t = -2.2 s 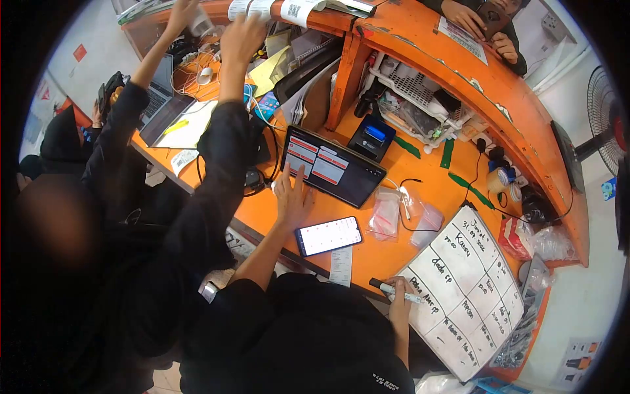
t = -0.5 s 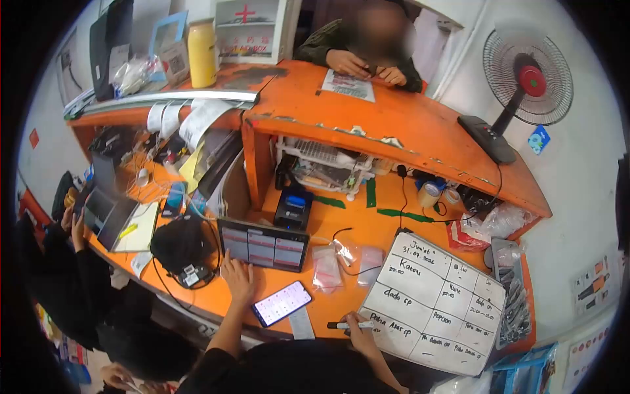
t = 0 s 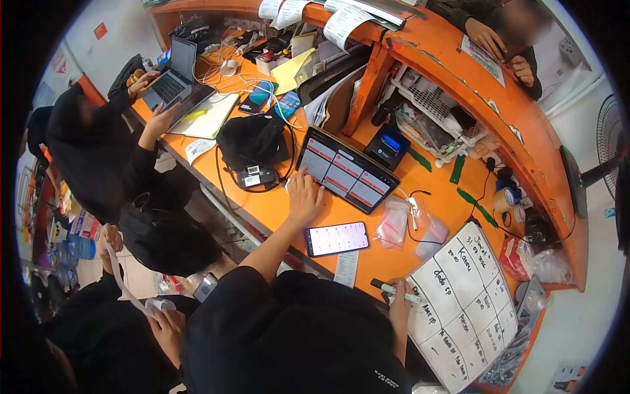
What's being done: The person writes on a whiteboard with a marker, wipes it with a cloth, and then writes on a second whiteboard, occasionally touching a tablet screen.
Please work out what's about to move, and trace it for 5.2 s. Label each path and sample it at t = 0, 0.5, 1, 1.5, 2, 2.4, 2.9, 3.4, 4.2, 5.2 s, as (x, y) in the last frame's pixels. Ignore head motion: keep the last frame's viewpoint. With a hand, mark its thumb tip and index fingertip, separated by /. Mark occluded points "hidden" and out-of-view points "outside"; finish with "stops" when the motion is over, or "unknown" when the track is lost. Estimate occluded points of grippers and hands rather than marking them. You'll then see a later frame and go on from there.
white marker pen: (400, 293) (398, 293) (398, 294) (416, 309) (423, 333) (426, 356) (436, 320) (445, 360) (468, 370) (430, 295)
black marker cap: (377, 284) (376, 284) (376, 285) hidden hidden hidden hidden (442, 348) hidden (421, 257)
left hand: (322, 186)/(313, 176) (322, 186)/(313, 169) (322, 187)/(313, 177) (399, 297)/(398, 294) (419, 323)/(412, 321) (438, 344)/(430, 335) (445, 315)/(434, 314) (440, 344)/(442, 339) (451, 285)/(442, 285) (421, 264)/(420, 255)
right hand: (403, 278)/(388, 284) (402, 278)/(387, 284) (399, 281)/(387, 286) (419, 292)/(405, 291) (433, 333)/(421, 330) (439, 353)/(427, 346) unknown

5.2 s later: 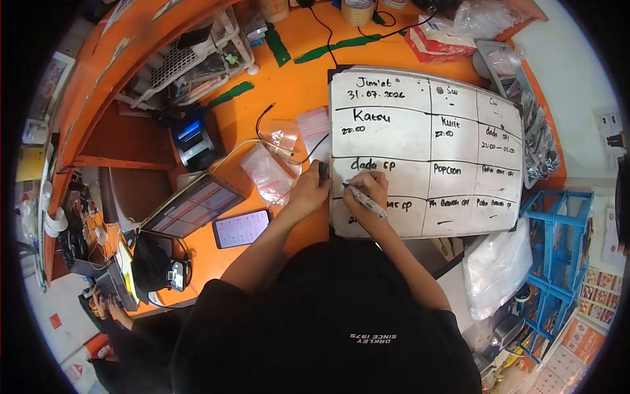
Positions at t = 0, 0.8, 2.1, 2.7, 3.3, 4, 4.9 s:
white marker pen: (366, 201) (362, 199) (385, 199) (368, 203) (403, 195) (400, 198) (408, 198)
black marker cap: (323, 171) (323, 173) (324, 178) (318, 182) (317, 189) stops
left hand: (330, 177)/(321, 169) (330, 177)/(323, 171) (329, 179)/(323, 173) (329, 181)/(321, 180) (328, 184)/(320, 186) stops
right hand: (348, 188)/(352, 182) (349, 185)/(353, 179) (372, 184)/(375, 181) (351, 191)/(354, 187) (387, 185)/(390, 177) (386, 186)/(390, 182) (394, 187)/(398, 184)

